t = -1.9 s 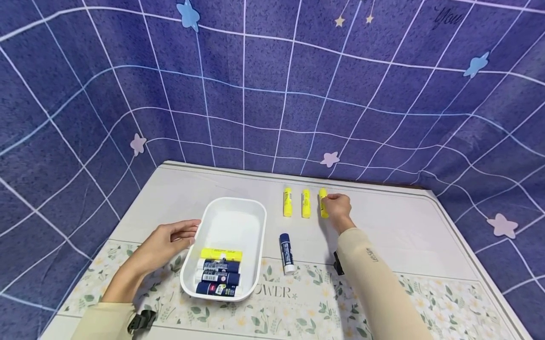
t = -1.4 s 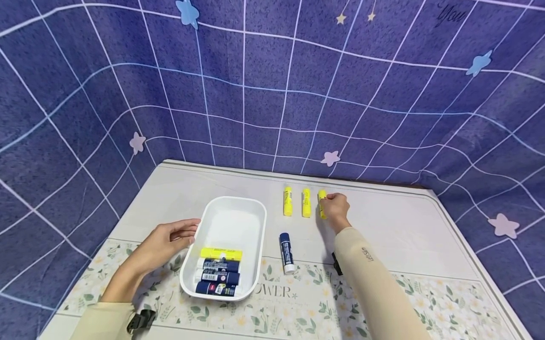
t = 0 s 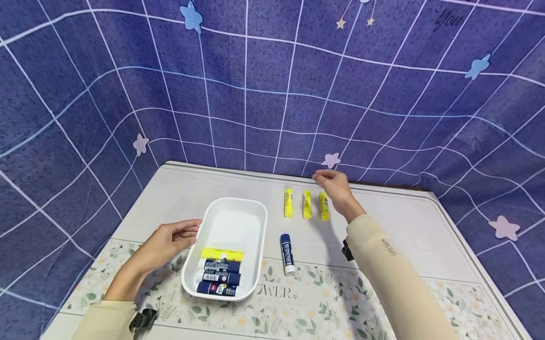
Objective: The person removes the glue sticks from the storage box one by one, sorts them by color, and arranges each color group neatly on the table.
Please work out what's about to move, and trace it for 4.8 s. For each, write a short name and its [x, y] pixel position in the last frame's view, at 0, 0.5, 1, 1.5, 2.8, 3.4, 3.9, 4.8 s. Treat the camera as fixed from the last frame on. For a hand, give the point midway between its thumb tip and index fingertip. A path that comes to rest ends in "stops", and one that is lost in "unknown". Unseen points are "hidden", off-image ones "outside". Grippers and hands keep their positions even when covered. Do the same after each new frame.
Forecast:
yellow glue stick: [222, 255] [222, 255] [222, 255] [222, 255] [222, 255] [221, 254] [221, 255] [230, 224]
right hand: [309, 175] [275, 179] [251, 193] [233, 209] [214, 242] [212, 254] [211, 257] [220, 223]

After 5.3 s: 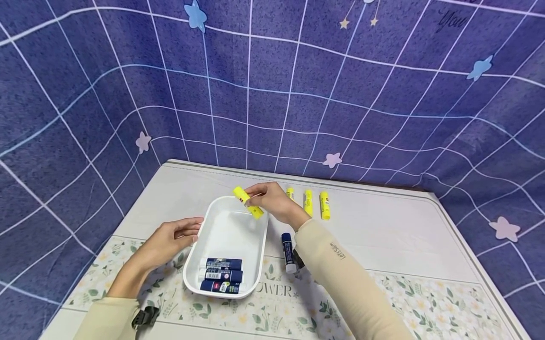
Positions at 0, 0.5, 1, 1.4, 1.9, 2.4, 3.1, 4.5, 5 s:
yellow glue stick: [249, 202] [267, 192] [285, 187] [299, 188] [318, 188] [334, 195] [341, 205] [337, 207] [337, 207]
right hand: [239, 199] [259, 187] [278, 182] [294, 183] [312, 184] [327, 191] [337, 203] [342, 187] [314, 177]

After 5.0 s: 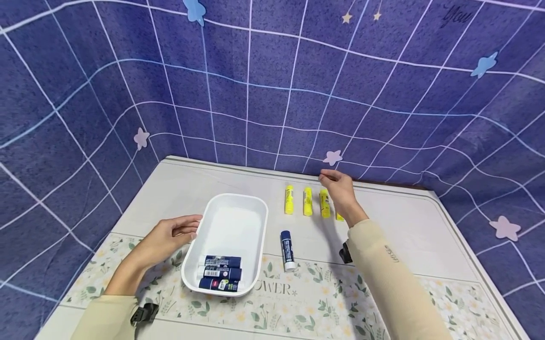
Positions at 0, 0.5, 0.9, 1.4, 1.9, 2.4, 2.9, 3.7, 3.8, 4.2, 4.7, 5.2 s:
dark blue glue stick: [220, 261] [220, 261] [220, 261] [220, 261] [220, 261] [220, 261] [220, 261] [220, 261] [220, 261] [220, 261] [220, 259] [229, 239]
right hand: [314, 175] [288, 178] [270, 182] [247, 196] [231, 213] [220, 227] [213, 242] [209, 259] [208, 260] [207, 262] [206, 259] [216, 235]

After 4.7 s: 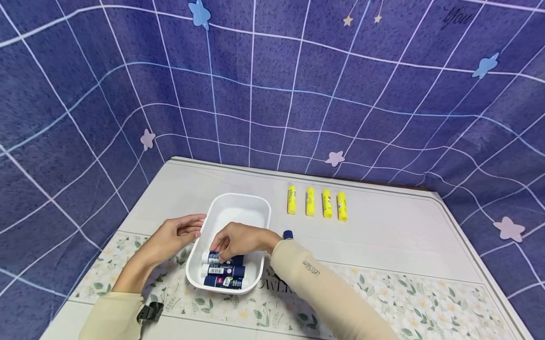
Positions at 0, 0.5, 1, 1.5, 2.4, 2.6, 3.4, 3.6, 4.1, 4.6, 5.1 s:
dark blue glue stick: [223, 258] [232, 237] [253, 228] [272, 225] [305, 236] [310, 240] [310, 250] [310, 249] [311, 249] [311, 245] [311, 245]
right hand: [210, 257] [220, 234] [243, 222] [264, 219] [300, 230] [305, 234] [306, 243] [306, 242] [309, 238] [306, 208] [264, 211]

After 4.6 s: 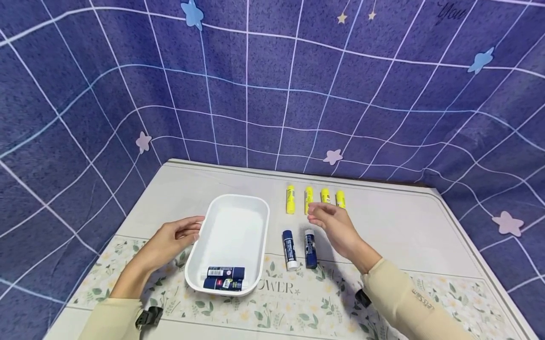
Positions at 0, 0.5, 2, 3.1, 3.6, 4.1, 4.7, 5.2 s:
dark blue glue stick: [222, 272] [222, 272] [222, 272] [222, 274] [222, 266] [236, 241] [257, 228] [273, 225]
right hand: [304, 208] [262, 211] [216, 257] [211, 274] [210, 266] [224, 237] [248, 221] [265, 217]

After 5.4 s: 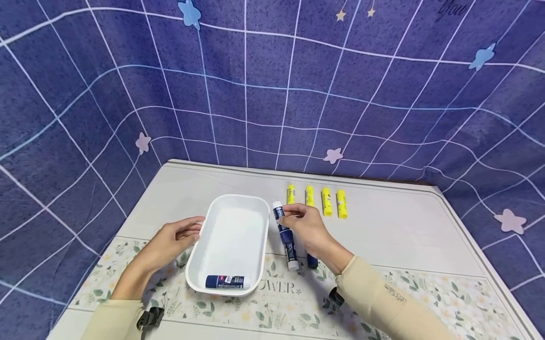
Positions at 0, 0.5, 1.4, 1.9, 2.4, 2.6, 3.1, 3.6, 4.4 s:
dark blue glue stick: [283, 223] [301, 224] [324, 240] [327, 248] stops
right hand: [274, 215] [295, 216] [319, 232] [323, 241] [321, 243] [322, 243] [329, 226] [305, 205] [251, 215]

